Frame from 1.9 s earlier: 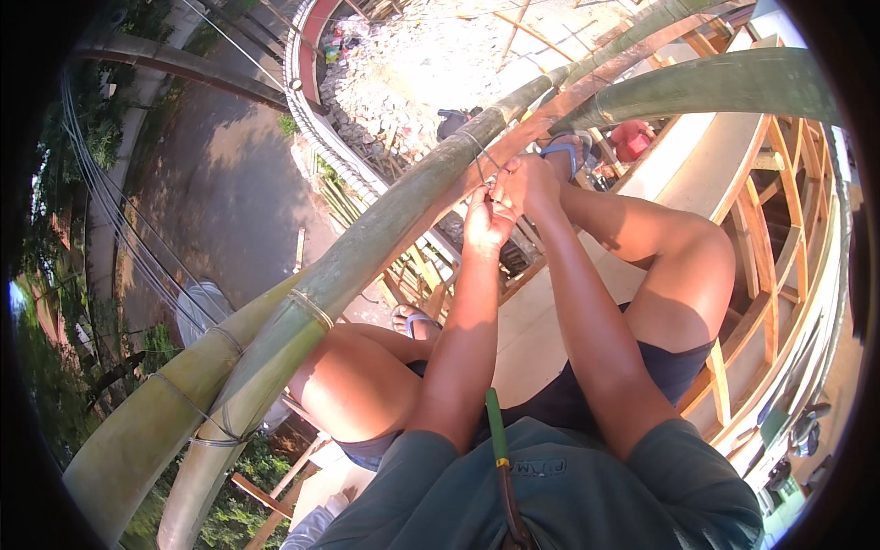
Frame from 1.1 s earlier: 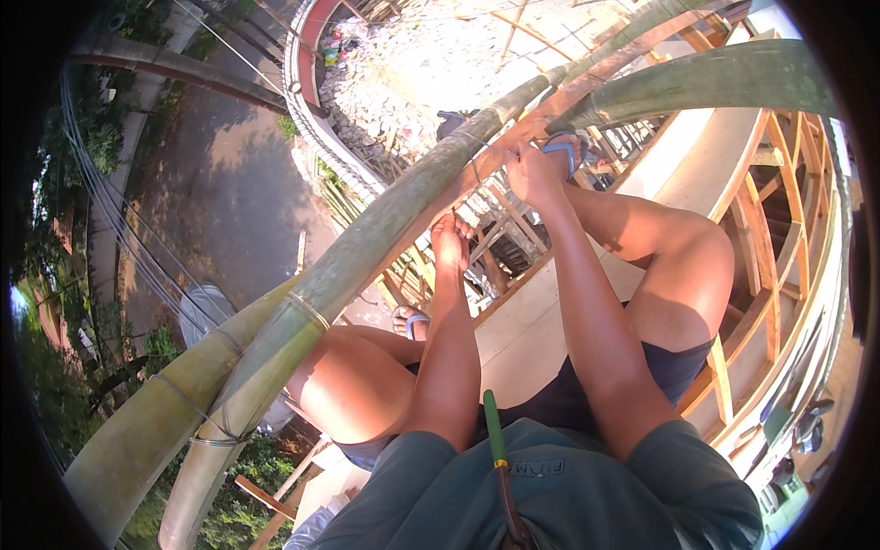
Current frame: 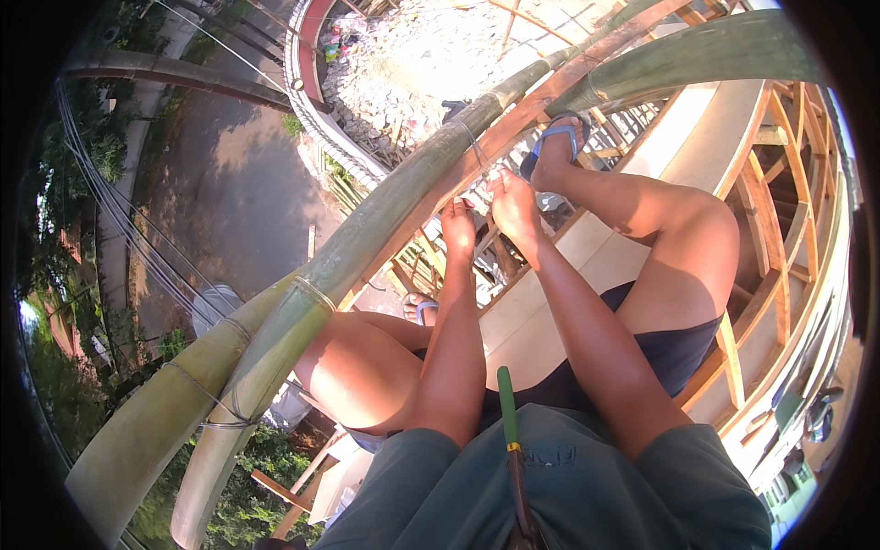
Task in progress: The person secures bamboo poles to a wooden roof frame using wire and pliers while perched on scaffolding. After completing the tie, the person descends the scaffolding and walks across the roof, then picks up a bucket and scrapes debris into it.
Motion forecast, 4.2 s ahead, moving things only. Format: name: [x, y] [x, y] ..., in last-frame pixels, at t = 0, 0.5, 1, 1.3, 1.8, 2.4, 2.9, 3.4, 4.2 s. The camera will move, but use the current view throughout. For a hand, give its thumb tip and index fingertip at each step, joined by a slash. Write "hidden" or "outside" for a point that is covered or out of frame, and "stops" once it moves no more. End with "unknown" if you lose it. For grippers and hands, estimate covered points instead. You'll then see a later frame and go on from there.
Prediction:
left hand: [458, 195]/[471, 205] [460, 195]/[471, 203] [462, 181]/[472, 203] [464, 195]/[477, 204] [467, 196]/[478, 203] [468, 193]/[472, 203] [483, 193]/[491, 198] [485, 194]/[490, 202] [490, 185]/[490, 183]
right hand: [499, 177]/[495, 182] [480, 191]/[474, 198] [485, 196]/[483, 193] [480, 195]/[474, 191] [473, 196]/[474, 208] [472, 208]/[467, 216] [490, 199]/[491, 209] [487, 182]/[483, 192] [496, 172]/[492, 177]

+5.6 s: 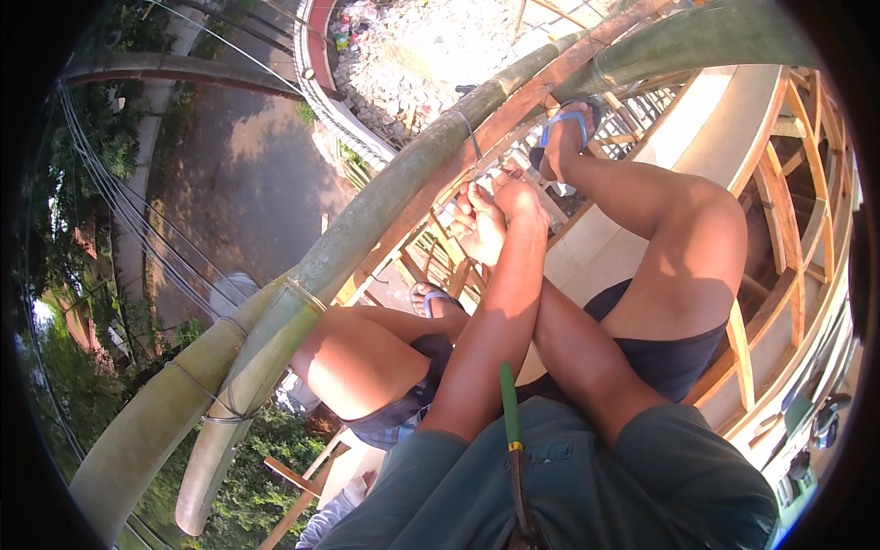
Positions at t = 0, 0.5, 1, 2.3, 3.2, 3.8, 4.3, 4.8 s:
green-handled pliers: [516, 447] [516, 447] [516, 447] [516, 447] [554, 479] [587, 503] [649, 521] [720, 290]
left hand: [489, 178]/[508, 172] [487, 188]/[488, 209] [481, 179]/[485, 194] [485, 179]/[492, 187] [472, 158]/[465, 155] [479, 164]/[480, 161] [483, 163]/[482, 160] [482, 159]/[505, 162]
right hand: [460, 205]/[450, 206] [496, 239]/[503, 242] [500, 193]/[496, 169] [496, 177]/[490, 170] [530, 525]/[502, 505] outside outside [769, 315]/[764, 308]

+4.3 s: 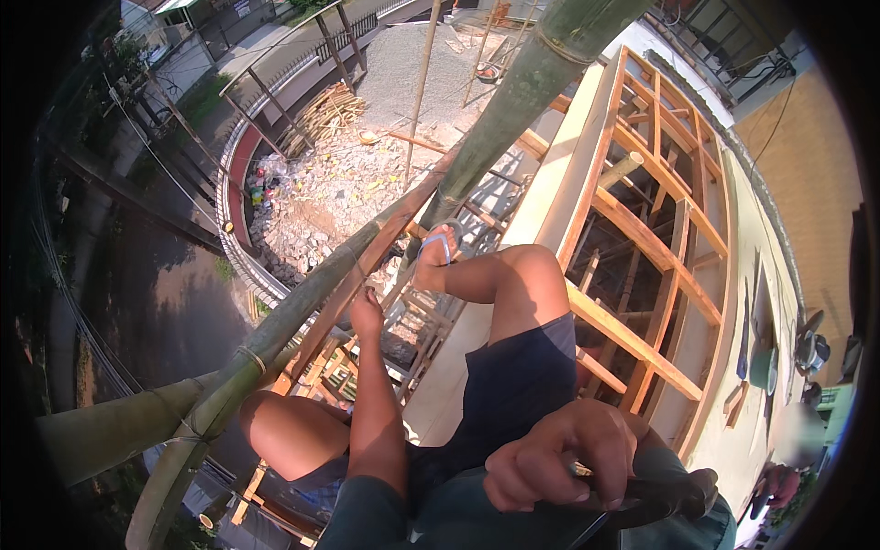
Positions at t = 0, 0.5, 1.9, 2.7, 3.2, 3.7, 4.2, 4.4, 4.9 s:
green-handled pliers: [619, 498] [570, 308] [428, 309] [418, 313] [421, 313] [418, 310] [434, 312] [431, 323] [424, 321]
left hand: [369, 290]/[368, 289] [367, 287]/[385, 287] [378, 300]/[389, 297] [386, 284]/[393, 304] [391, 284]/[398, 294] [396, 284]/[405, 291] [393, 284]/[405, 283] [359, 301]/[364, 294] [360, 295]/[362, 292]
right hand: [644, 478]/[621, 498] [576, 277]/[558, 272] [424, 329]/[412, 303] [414, 331]/[416, 311] [420, 342]/[432, 320] [424, 338]/[432, 315] [438, 331]/[445, 309] [435, 332]/[440, 312] [431, 336]/[438, 313]

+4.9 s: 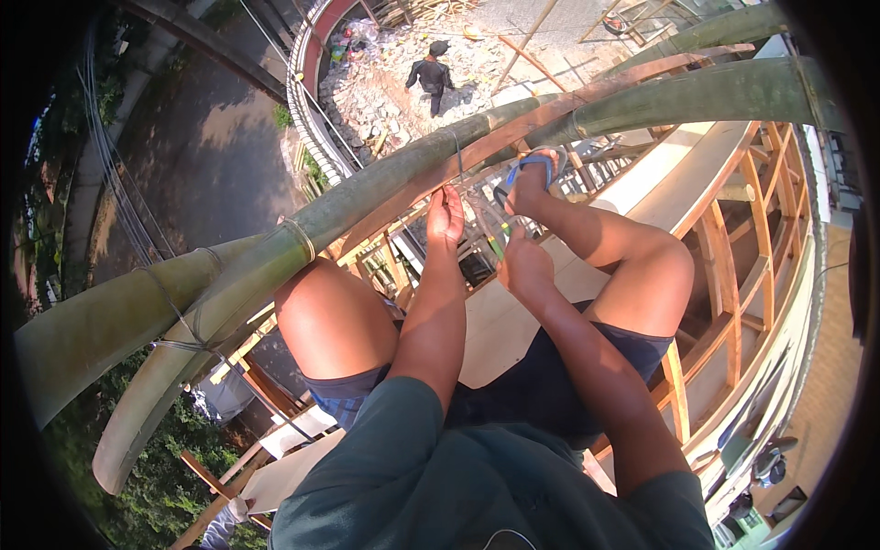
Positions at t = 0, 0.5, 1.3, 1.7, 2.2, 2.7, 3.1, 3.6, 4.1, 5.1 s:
left hand: [437, 186]/[440, 184] [467, 176]/[477, 179] [451, 170]/[454, 167] [454, 193]/[491, 195] [482, 186]/[485, 203] [480, 186]/[486, 200] [488, 187]/[496, 203] [494, 192]/[498, 202] [494, 194]/[496, 206] [482, 190]/[486, 211]
right hand: [502, 263]/[520, 242] [508, 269]/[526, 250] [509, 270]/[527, 253] [501, 276]/[523, 259] [486, 269]/[503, 253] [493, 266]/[496, 266] [495, 275]/[504, 259] [497, 277]/[514, 264] [502, 282]/[518, 245] [469, 266]/[473, 278]

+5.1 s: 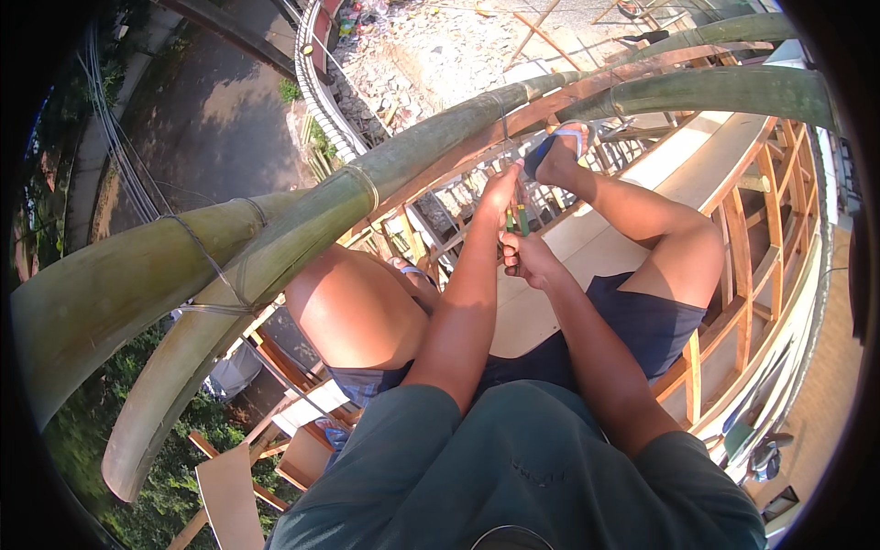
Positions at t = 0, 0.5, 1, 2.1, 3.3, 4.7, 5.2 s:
left hand: [518, 159]/[520, 181] [514, 154]/[516, 171] [521, 154]/[515, 167] [514, 170]/[508, 179] [514, 147]/[515, 163] stops
right hand: [505, 234]/[510, 246] [515, 236]/[532, 230] [521, 238]/[524, 240] [500, 232]/[499, 237] [522, 229]/[523, 228] [523, 238]/[529, 234] [524, 238]/[543, 214]

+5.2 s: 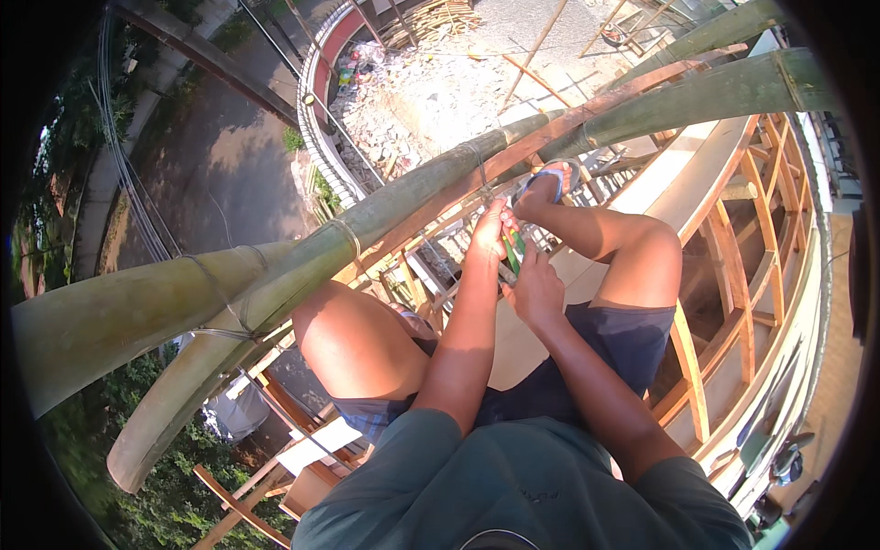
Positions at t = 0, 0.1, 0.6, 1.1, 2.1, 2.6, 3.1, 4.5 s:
left hand: [502, 196]/[502, 206] [505, 198]/[504, 205] [485, 188]/[506, 200] [501, 189]/[503, 201] [509, 200]/[509, 212] [506, 199]/[505, 212] [495, 202]/[507, 220] [511, 197]/[515, 214]
right hand: [511, 277]/[529, 252] [517, 271]/[535, 249] [498, 261]/[501, 259] [506, 274]/[529, 254] [499, 274]/[510, 259] [508, 265]/[506, 270] stops

